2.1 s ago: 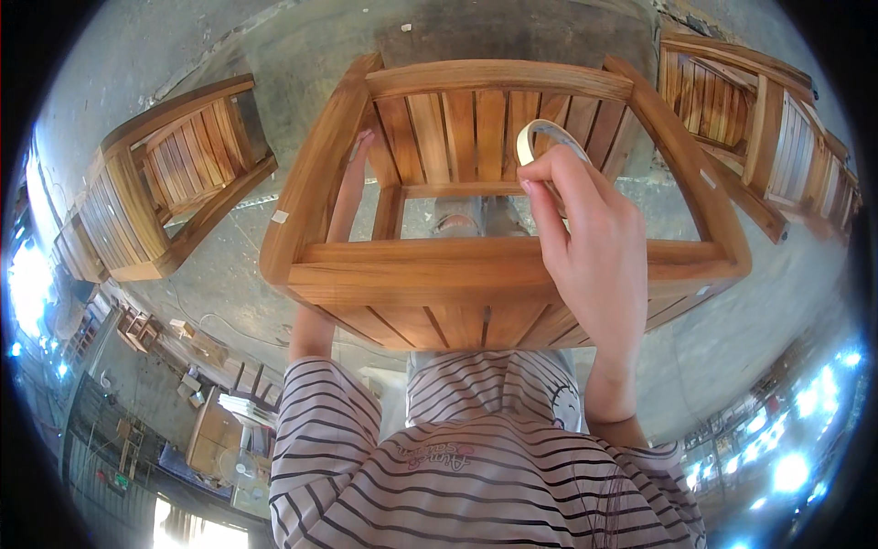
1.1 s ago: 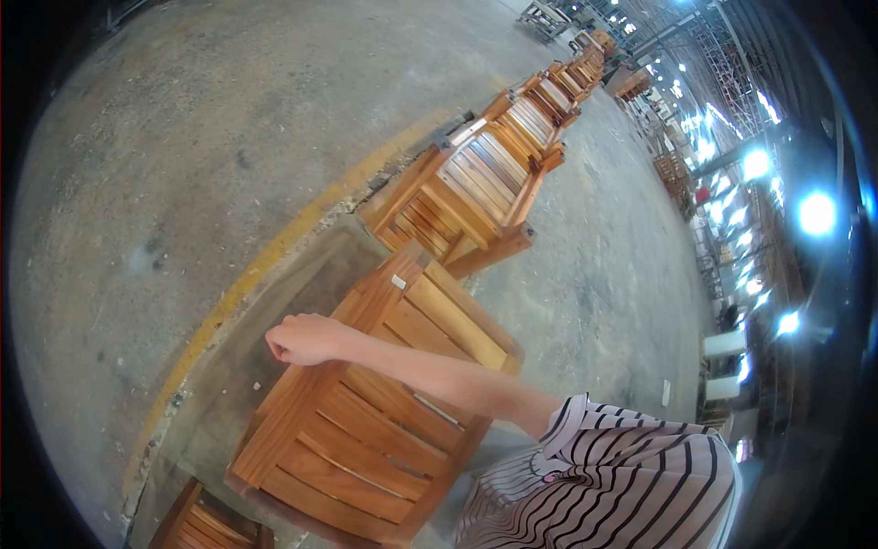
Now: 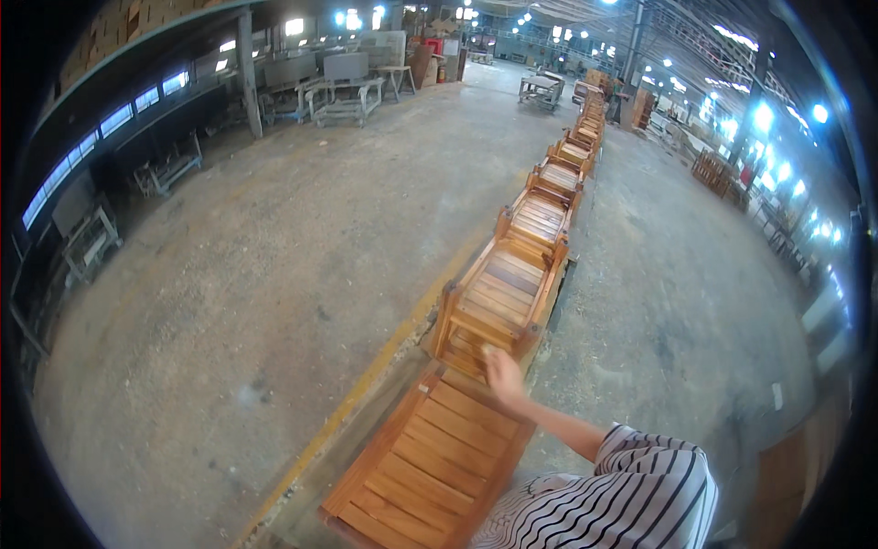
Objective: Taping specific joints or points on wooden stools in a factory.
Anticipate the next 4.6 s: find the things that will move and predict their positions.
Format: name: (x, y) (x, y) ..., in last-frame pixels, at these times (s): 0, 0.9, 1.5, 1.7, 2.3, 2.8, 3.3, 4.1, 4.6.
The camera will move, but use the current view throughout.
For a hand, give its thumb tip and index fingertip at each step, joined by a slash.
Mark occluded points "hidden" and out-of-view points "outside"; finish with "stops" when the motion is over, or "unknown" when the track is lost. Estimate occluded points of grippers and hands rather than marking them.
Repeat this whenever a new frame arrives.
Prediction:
wooden slatted stool: (428, 467) (442, 428) (402, 403) (394, 405) (371, 432) (363, 437) (450, 476) (391, 468) (423, 483)
roll of masking tape: (487, 353) hidden hidden hidden hidden (416, 375) (486, 411) hidden hidden
left hand: (259, 351)/(257, 339) (294, 344)/(292, 332) (296, 362)/(296, 352) (282, 382)/(283, 373) (251, 484)/(259, 484) (266, 491)/(274, 494) (333, 526)/(355, 535) (311, 537)/(338, 532) outside/(355, 547)
right hand: (487, 362)/(489, 357) (516, 385)/(514, 389) (470, 332)/(470, 333) (488, 341)/(489, 344) (442, 350)/(435, 358) (423, 339)/(419, 350) (455, 385)/(466, 400) (419, 362)/(418, 374) (451, 381)/(447, 390)

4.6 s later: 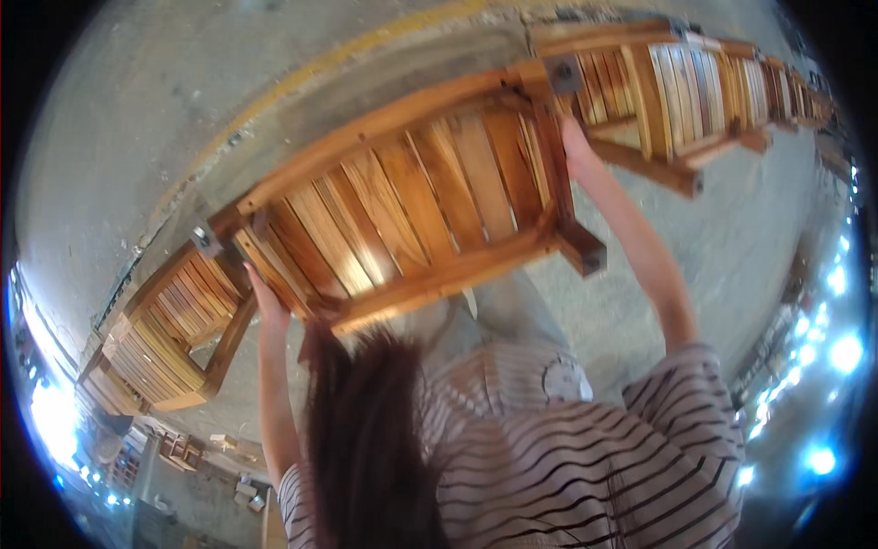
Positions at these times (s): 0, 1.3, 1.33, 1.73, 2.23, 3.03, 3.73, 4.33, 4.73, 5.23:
roll of masking tape: hidden (588, 198) (589, 194) (571, 156) (596, 172) (618, 178) (675, 192) (522, 338) (487, 383) (527, 360)
small piece of masking tape: hidden hidden hidden hidden (551, 66) (518, 75) (531, 71) (544, 68) stops
left hand: (241, 266)/(276, 255) (603, 220)/(608, 199) (600, 213)/(603, 193) (584, 165)/(591, 156) (516, 66)/(510, 62) (503, 68)/(481, 52) (486, 45)/(480, 40) (528, 383)/(518, 368) (493, 411)/(491, 411) (527, 380)/(524, 374)
right hand: (545, 108)/(529, 111) (607, 238)/(617, 199) (609, 232)/(617, 194) (589, 179)/(589, 172) (610, 192)/(609, 185) (634, 196)/(630, 192) (701, 232)/(701, 221) (535, 374)/(526, 364) (503, 414)/(486, 397) (543, 388)/(542, 385)

